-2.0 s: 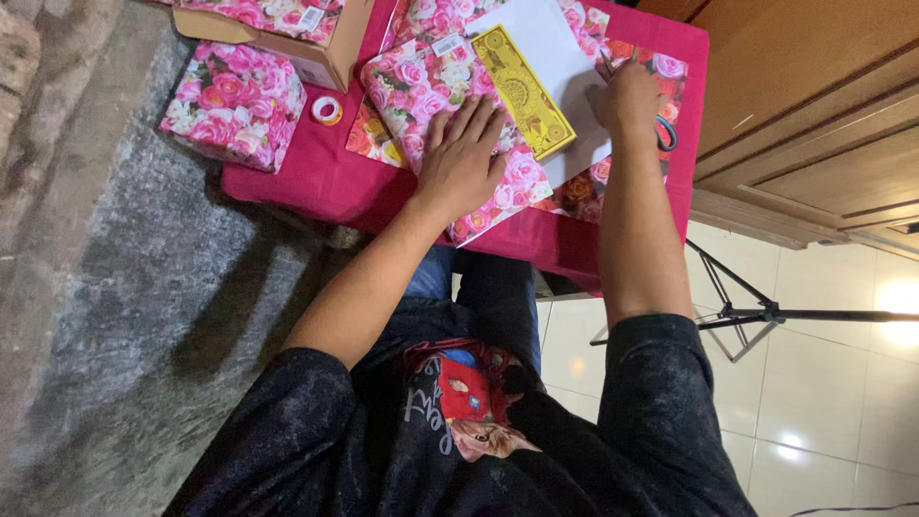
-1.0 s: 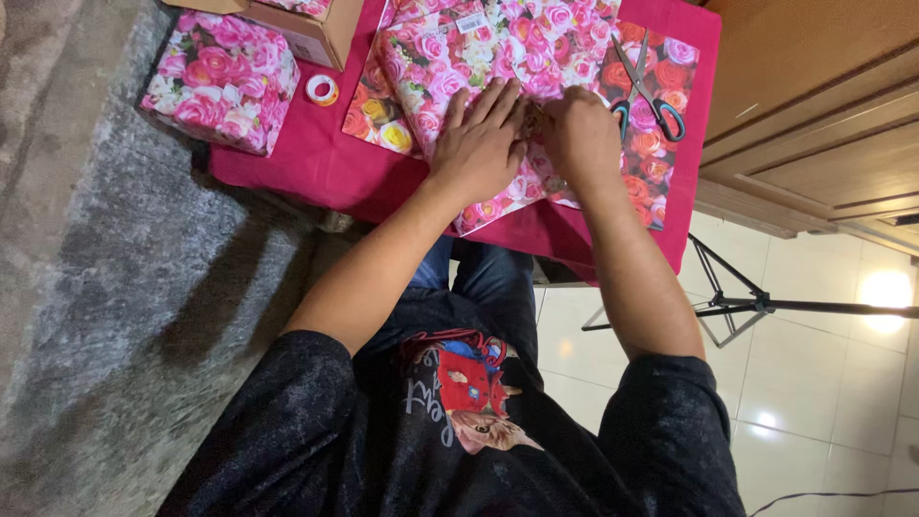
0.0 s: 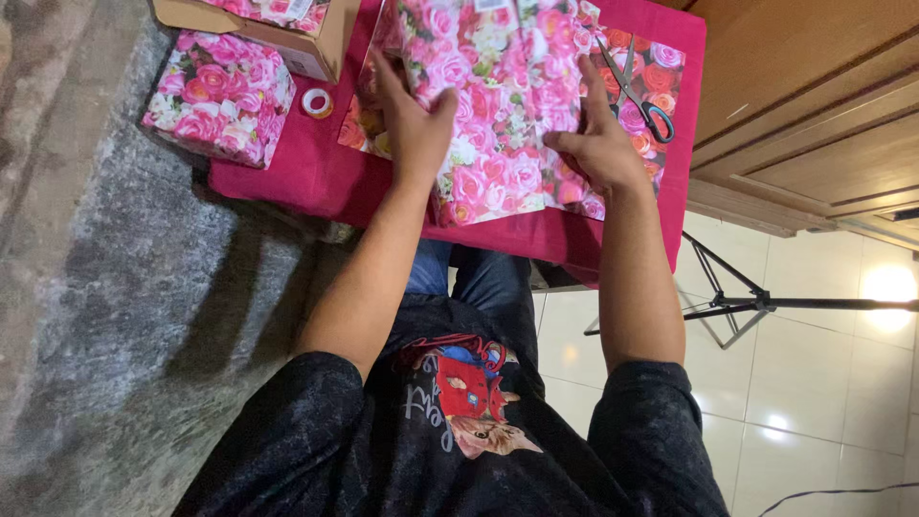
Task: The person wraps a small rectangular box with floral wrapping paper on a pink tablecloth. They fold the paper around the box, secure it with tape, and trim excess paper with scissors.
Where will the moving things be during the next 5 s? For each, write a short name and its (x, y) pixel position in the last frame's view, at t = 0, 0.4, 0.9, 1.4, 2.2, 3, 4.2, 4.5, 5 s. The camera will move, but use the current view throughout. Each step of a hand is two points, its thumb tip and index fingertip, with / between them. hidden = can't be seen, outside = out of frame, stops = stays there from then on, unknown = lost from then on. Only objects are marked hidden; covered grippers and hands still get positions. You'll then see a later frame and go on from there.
pink floral wrapping paper sheet: (495, 108) (508, 110) (516, 117) (521, 90) (568, 106) (533, 84) (521, 90) (521, 72) (531, 81)
yellow rectangular box: hidden hidden hidden hidden (549, 124) hidden (524, 158) (530, 133) (530, 177)
left hand: (450, 89)/(369, 53) (474, 102)/(464, 71) (483, 110)/(479, 67) (492, 18)/(476, 30) (491, 149)/(502, 71) (528, 24)/outside (515, 159)/(535, 130) (522, 130)/(544, 100) (518, 162)/(537, 131)
right hand: (548, 142)/(583, 51) (585, 118)/(583, 76) (550, 173)/(562, 109) (588, 88)/(597, 66) (559, 191)/(567, 169) (563, 115)/(618, 66) (569, 114)/(597, 70) (568, 112)/(598, 73) (547, 152)/(600, 91)

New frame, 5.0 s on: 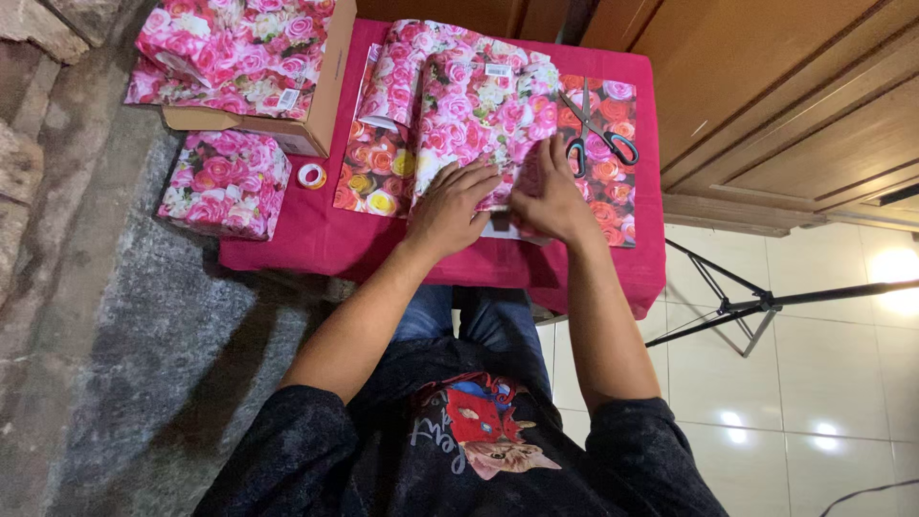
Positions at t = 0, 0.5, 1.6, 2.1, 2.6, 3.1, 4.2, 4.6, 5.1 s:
pink floral wrapping paper sheet: (484, 136) (489, 136) (486, 142) (484, 141) (486, 140) (481, 146) (501, 155) (491, 166) (483, 162)
yellow rectangular box: (500, 220) (529, 150) hidden hidden hidden hidden hidden (549, 171) hidden
left hand: (485, 208)/(497, 178) (496, 216)/(510, 187) (491, 212)/(511, 184) (493, 229)/(506, 189) (508, 176)/(496, 119) (480, 155)/(437, 87) (505, 165)/(527, 96) (523, 190)/(519, 134) (537, 180)/(524, 140)
right hand: (510, 195)/(550, 133) (541, 202)/(551, 162) (541, 186)/(533, 160) (532, 176)/(535, 150) (530, 167)/(532, 142) (539, 174)/(530, 124) (491, 204)/(540, 185) (598, 176)/(622, 162) (624, 90)/(606, 113)

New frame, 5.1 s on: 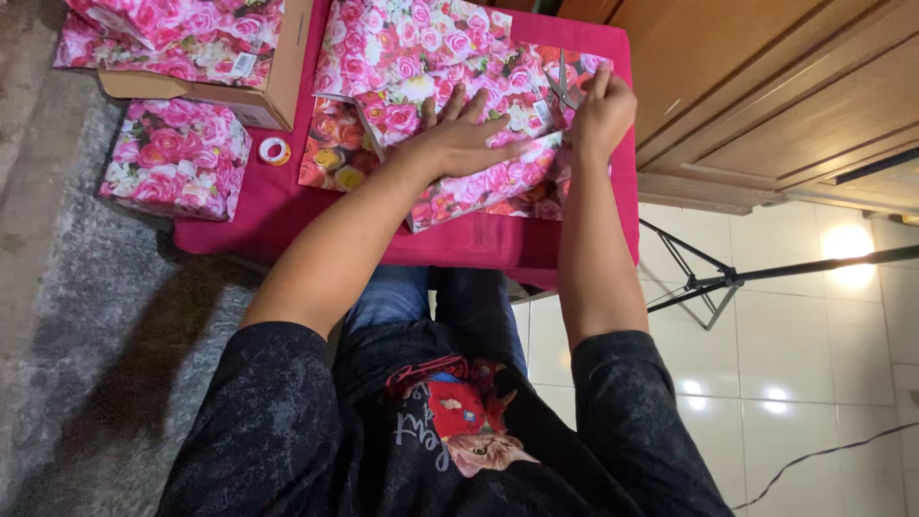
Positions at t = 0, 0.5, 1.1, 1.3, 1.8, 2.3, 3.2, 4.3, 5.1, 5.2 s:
pink floral wrapping paper sheet: (462, 141) (469, 136) (464, 138) (460, 140) (474, 145) (475, 143) (480, 136) (470, 142) (468, 119) (467, 122)
left hand: (518, 160)/(505, 117) (499, 172)/(507, 122) (501, 170)/(507, 121) (499, 171)/(507, 119) (491, 170)/(504, 113) (491, 171)/(507, 114) (491, 163)/(504, 121) (503, 124)/(498, 120) (498, 154)/(495, 147) (498, 151)/(494, 145)
right hand: (605, 66)/(587, 90) (591, 152)/(593, 153) (559, 138)/(561, 143) (552, 130)/(557, 120) (430, 236)/(429, 216) (427, 228)/(427, 212) (563, 144)/(568, 145) (565, 129)/(572, 150) (514, 144)/(516, 128) (508, 144)/(507, 127)

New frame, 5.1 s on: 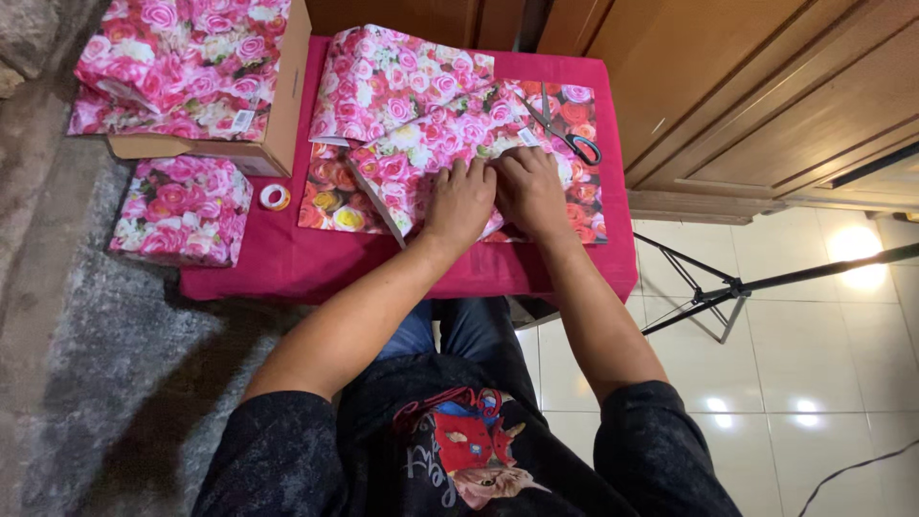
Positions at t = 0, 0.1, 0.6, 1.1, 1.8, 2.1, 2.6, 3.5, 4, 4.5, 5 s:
left hand: (484, 188)/(481, 182) (484, 186)/(480, 180) (488, 211)/(482, 178) (462, 237)/(459, 202) (449, 227)/(443, 188) (446, 225)/(442, 191) (456, 216)/(446, 182) (447, 219)/(447, 185) (449, 215)/(449, 182) (449, 210)/(449, 185) (445, 209)/(448, 175)
right hand: (498, 178)/(499, 163) (493, 178)/(490, 163) (495, 195)/(488, 179) (488, 181)/(479, 165) (480, 161)/(470, 150) (482, 186)/(466, 172) (486, 207)/(480, 189) (544, 145)/(556, 169) (540, 154)/(557, 178) (480, 177)/(472, 154) (469, 185)/(479, 166)

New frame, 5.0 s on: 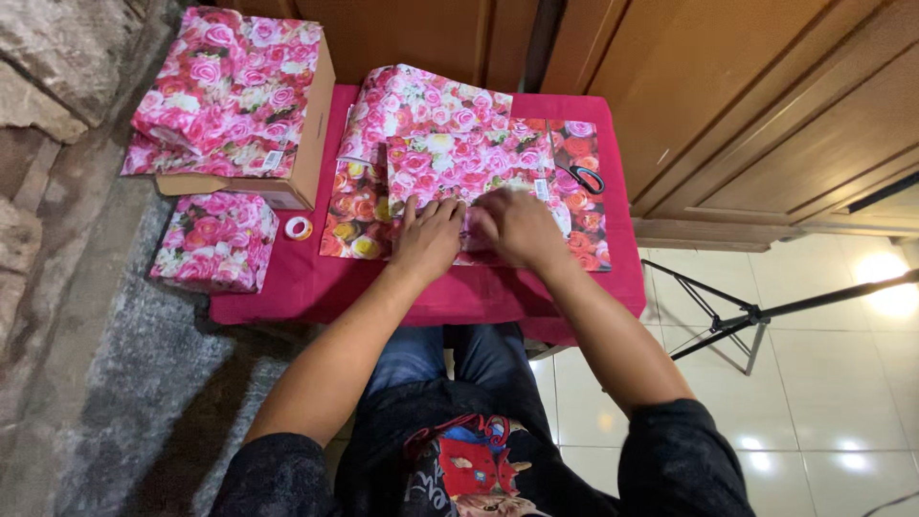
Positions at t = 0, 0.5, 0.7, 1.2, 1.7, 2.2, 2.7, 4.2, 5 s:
pink floral wrapping paper sheet: (471, 187) (473, 190) (473, 190) (475, 190) (477, 191) (465, 189) (463, 183) (495, 193) (506, 197)
small roll of tape: (299, 228) (299, 228) (299, 228) (299, 228) (299, 228) (299, 228) (299, 228) (558, 239) (544, 227)
left hand: (457, 237)/(460, 205) (457, 237)/(460, 206) (459, 240)/(459, 207) (456, 234)/(460, 210) (465, 237)/(465, 212) (451, 218)/(460, 206) (451, 214)/(454, 201) (466, 198)/(475, 197) (483, 190)/(465, 132)
right hand: (480, 215)/(490, 197) (441, 155)/(453, 129) (432, 157)/(441, 127) (414, 165)/(416, 126) (475, 210)/(483, 171) (510, 198)/(527, 155) (467, 234)/(460, 207) (551, 247)/(560, 243) (506, 246)/(547, 225)

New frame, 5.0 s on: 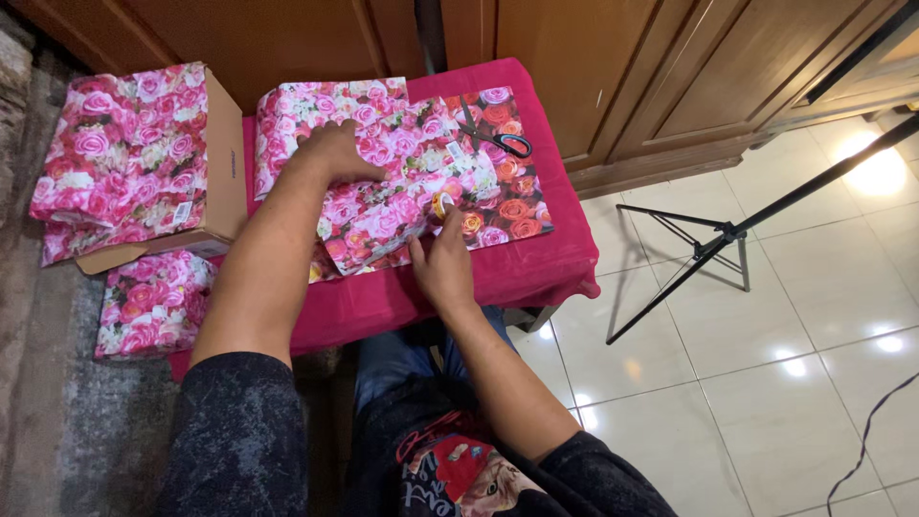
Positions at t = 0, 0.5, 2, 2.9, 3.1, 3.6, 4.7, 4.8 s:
pink floral wrapping paper sheet: (405, 184) (386, 166) (358, 164) (368, 168) (369, 173) (373, 174) (364, 178) (363, 178)
small roll of tape: (444, 205) (452, 199) (437, 157) (433, 138) (432, 142) (428, 130) (384, 131) (374, 132)
left hand: (383, 183)/(351, 128) (383, 172)/(303, 118) (363, 194)/(367, 175) (388, 198)/(401, 173) (394, 193)/(410, 182) (401, 187)/(397, 150) (383, 143)/(377, 121) (384, 142)/(378, 123)
right hand: (413, 236)/(448, 202) (418, 217)/(452, 201) (413, 174)/(441, 152) (418, 173)/(442, 147) (415, 174)/(435, 146) (418, 160)/(430, 130) (389, 135)/(395, 134) (383, 138)/(387, 140)

